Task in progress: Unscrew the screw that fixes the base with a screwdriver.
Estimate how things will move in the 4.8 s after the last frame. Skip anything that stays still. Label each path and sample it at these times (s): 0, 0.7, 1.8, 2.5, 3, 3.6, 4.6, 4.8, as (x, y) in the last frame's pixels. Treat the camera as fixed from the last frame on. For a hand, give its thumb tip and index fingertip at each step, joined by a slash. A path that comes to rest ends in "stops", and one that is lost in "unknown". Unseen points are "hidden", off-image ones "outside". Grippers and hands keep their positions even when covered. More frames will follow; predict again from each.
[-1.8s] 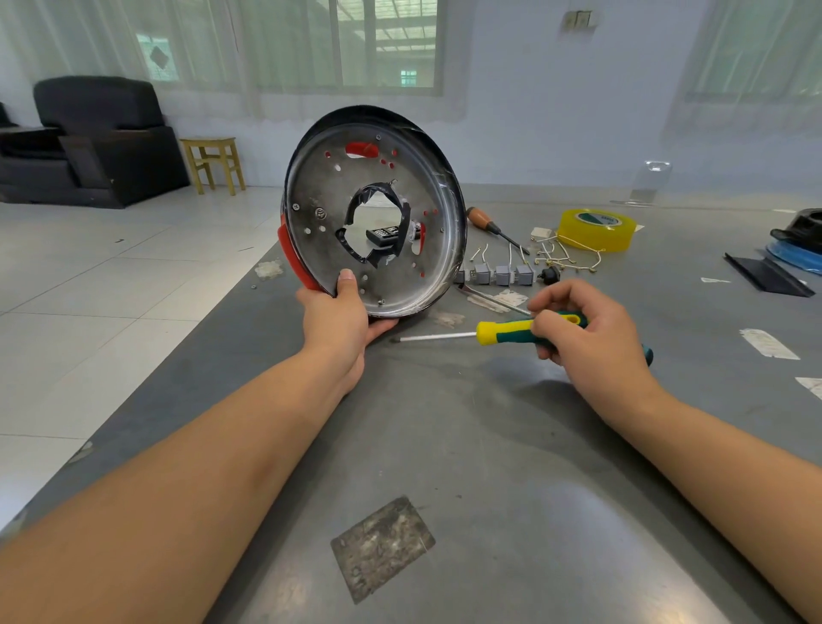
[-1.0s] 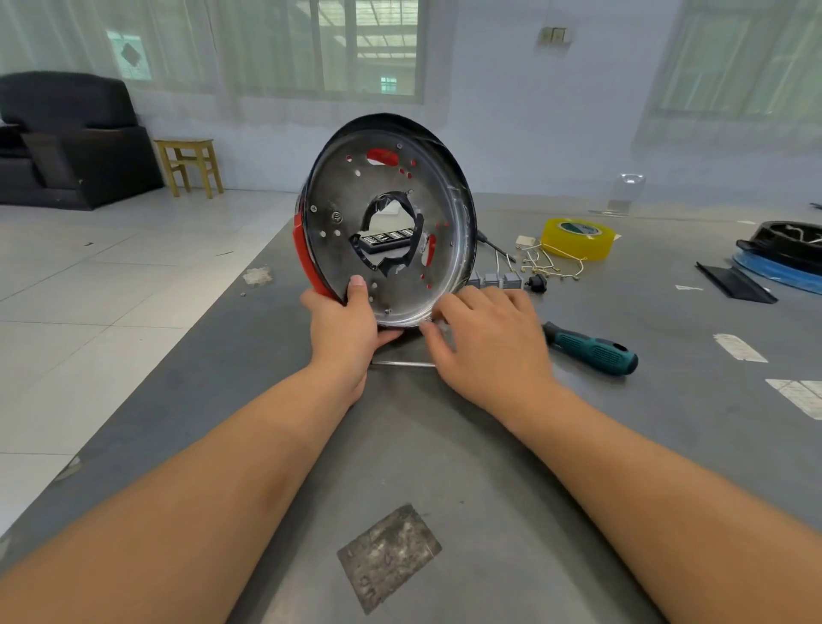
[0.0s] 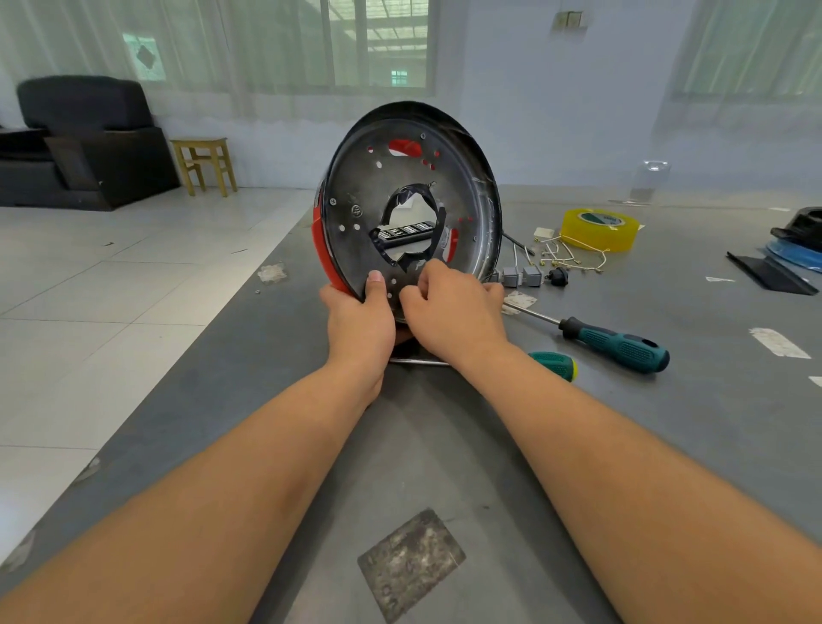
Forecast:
round red and black metal cooker base: (408, 212) (409, 217) (419, 221) (445, 220) (414, 178) (401, 202) (383, 208) (389, 207)
yellow and green screwdriver: (539, 365) (539, 365) (539, 365) (539, 365) (539, 365) (539, 365) (509, 332) (510, 334)
small silver screw: hidden (549, 266) (602, 289) stops
left hand: (370, 270)/(357, 278) (370, 272)/(360, 279) (377, 271)/(367, 273) (358, 236)/(397, 258) (416, 273)/(409, 273) (398, 284)/(389, 275) (386, 293)/(364, 280) (388, 293)/(365, 280)
right hand: (412, 285)/(422, 294) (570, 270)/(552, 267) (608, 273)/(604, 266) (527, 248)/(521, 259) (464, 266)/(466, 251) (455, 264)/(450, 271) (518, 340)/(512, 332) (515, 341)/(510, 322)

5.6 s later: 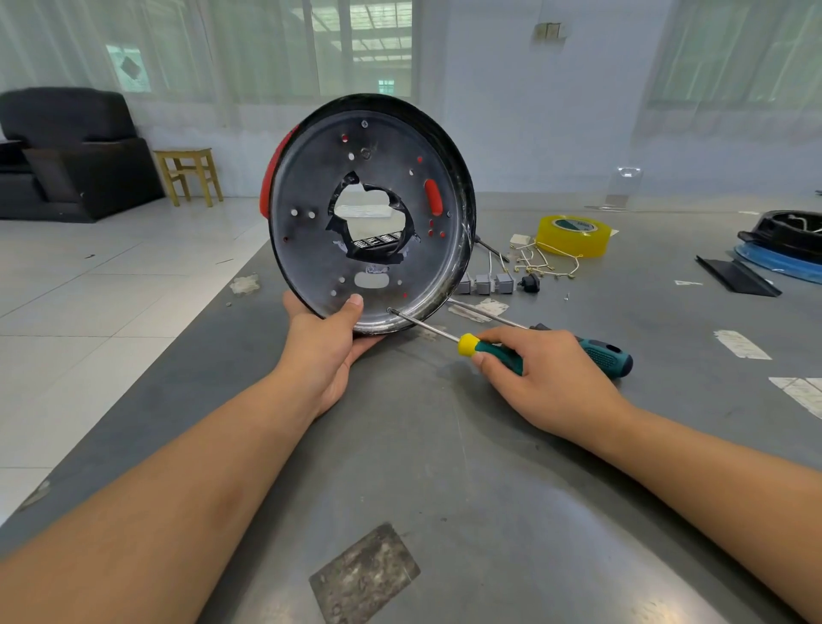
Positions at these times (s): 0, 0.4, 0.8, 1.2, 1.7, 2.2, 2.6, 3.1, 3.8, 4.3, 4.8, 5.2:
round red and black metal cooker base: (370, 215) (379, 213) (393, 215) (388, 213) (381, 221) (368, 230) stops
yellow and green screwdriver: (474, 347) (464, 350) (474, 349) (466, 351) (467, 342) (464, 333) (461, 326) (464, 324) (465, 319) (468, 322) stops
small silver screw: (392, 310) (391, 309) (394, 309) (393, 310) (386, 314) (378, 321) stops
right hand: (474, 352)/(470, 331) (470, 345)/(465, 360) (476, 343)/(455, 368) (471, 338)/(464, 363) (471, 350)/(467, 313) (514, 288)/(503, 323) (483, 327)/(499, 297) (510, 312)/(509, 278) (500, 329)/(513, 286) (508, 330)/(507, 288) (518, 302)/(517, 292) (514, 300)/(520, 294)

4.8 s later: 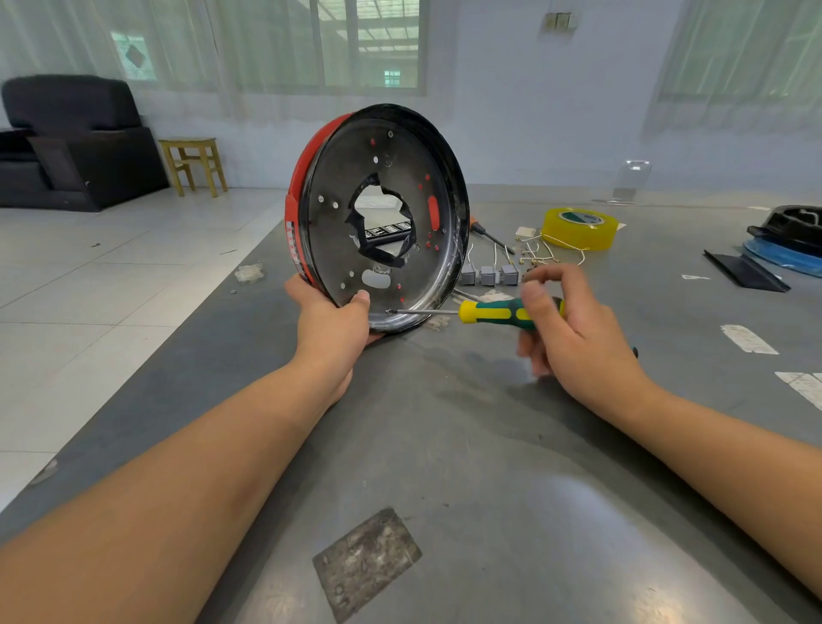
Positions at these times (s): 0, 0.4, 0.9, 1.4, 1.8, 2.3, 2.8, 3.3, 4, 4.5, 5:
yellow and green screwdriver: (478, 311) (479, 313) (481, 314) (481, 322) (493, 323) (465, 357) (460, 353) stops
small silver screw: (388, 311) (389, 311) (388, 312) (389, 312) (388, 311) hidden hidden hidden hidden (580, 287) (580, 290)
right hand: (523, 291)/(523, 282) (519, 289)/(526, 284) (514, 312)/(526, 279) (515, 335)/(510, 310) (529, 332)/(519, 315) (502, 372)/(489, 346) (421, 310)/(433, 314) (403, 301)/(409, 304) (574, 260)/(570, 258) (576, 286)/(580, 286) (576, 288)/(580, 291)

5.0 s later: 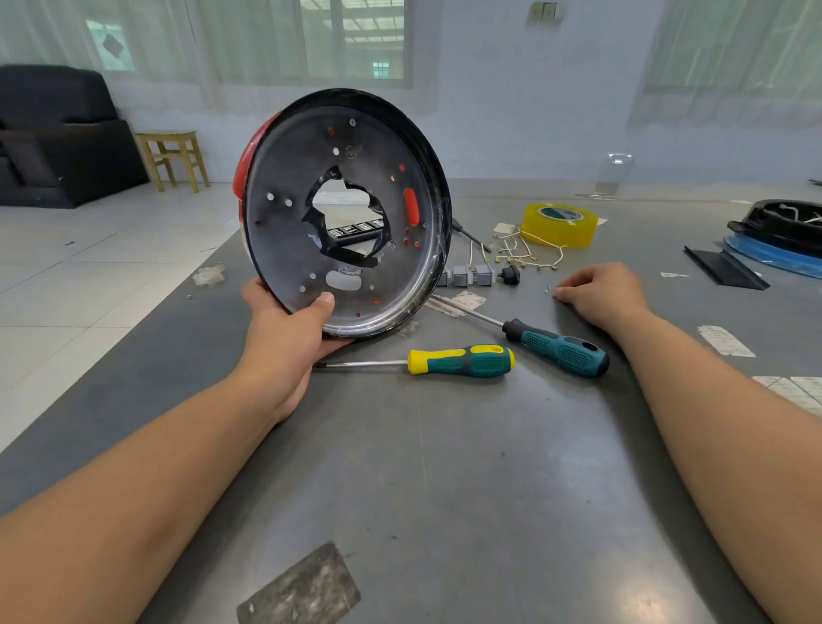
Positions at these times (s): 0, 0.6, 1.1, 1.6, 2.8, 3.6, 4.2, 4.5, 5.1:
round red and black metal cooker base: (345, 214) (349, 215) (373, 224) (349, 174) (336, 186) (319, 198) (334, 199) (339, 199) (340, 196)
yellow and green screwdriver: (424, 362) (424, 362) (424, 362) (424, 362) (424, 362) (429, 366) (444, 337) (445, 346) (439, 352)
small silver screw: (352, 122) (352, 122) (352, 122) (352, 122) (352, 122) (352, 122) (352, 122) (352, 122) (359, 303)
left hand: (326, 294)/(291, 276) (326, 288)/(293, 273) (283, 250)/(317, 269) (346, 258)/(338, 269) (331, 283)/(336, 274) (324, 293)/(302, 274) (324, 294)/(319, 282) stops
right hand: (551, 288)/(556, 292) (565, 270)/(560, 267) (461, 234)/(460, 257) (411, 247)/(419, 230) (395, 279)/(386, 270) (417, 372)/(421, 353) (433, 343)/(444, 336) (435, 348)/(446, 347) (426, 343)/(442, 361)

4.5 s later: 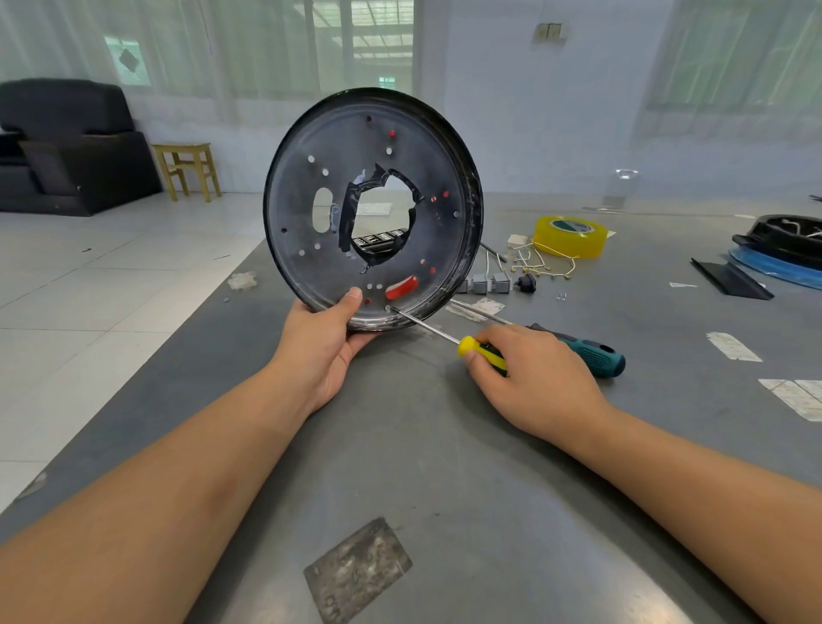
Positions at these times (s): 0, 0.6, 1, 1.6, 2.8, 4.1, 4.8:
round red and black metal cooker base: (374, 211) (375, 208) (395, 209) (388, 207) (372, 230) stops
yellow and green screwdriver: (471, 347) (467, 352) (467, 357) (463, 345) (453, 326) (458, 320) (460, 320)
small silver screw: (389, 308) (386, 307) (387, 306) (387, 305) (368, 322) (375, 325) (376, 324)
left hand: (360, 296)/(354, 286) (359, 295)/(351, 283) (363, 295)/(347, 275) (368, 286)/(345, 267) (351, 301)/(337, 280) (354, 301)/(334, 283) (353, 302)/(333, 285)
right hand: (465, 347)/(472, 348) (458, 343)/(469, 361) (458, 339)/(451, 368) (453, 351)/(477, 352) (487, 297)/(493, 299) (493, 331)/(508, 288) (500, 329)/(504, 290)

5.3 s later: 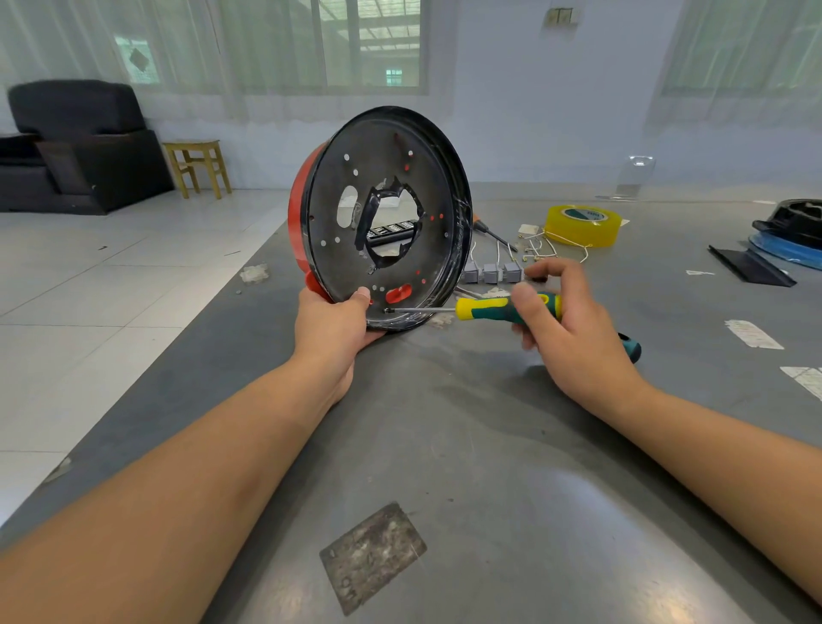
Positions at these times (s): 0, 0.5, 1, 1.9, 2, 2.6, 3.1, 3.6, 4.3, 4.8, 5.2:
yellow and green screwdriver: (474, 308) (474, 312) (474, 311) (476, 311) (477, 312) (489, 310) (496, 316) (486, 346) (459, 364) (510, 365) (510, 365)
small silver screw: (387, 309) (384, 309) (383, 308) (382, 309) (383, 309) (397, 307) (401, 313) (385, 374) (387, 395) (387, 395) hidden
right hand: (514, 285)/(522, 277) (512, 293)/(521, 279) (513, 309)/(524, 273) (503, 301)/(518, 271) (507, 303)/(516, 274) (523, 323)/(526, 277) (531, 306)/(537, 277) (520, 319)/(510, 306) (441, 371)/(442, 354) (389, 386)/(389, 375) (384, 373)/(390, 368)

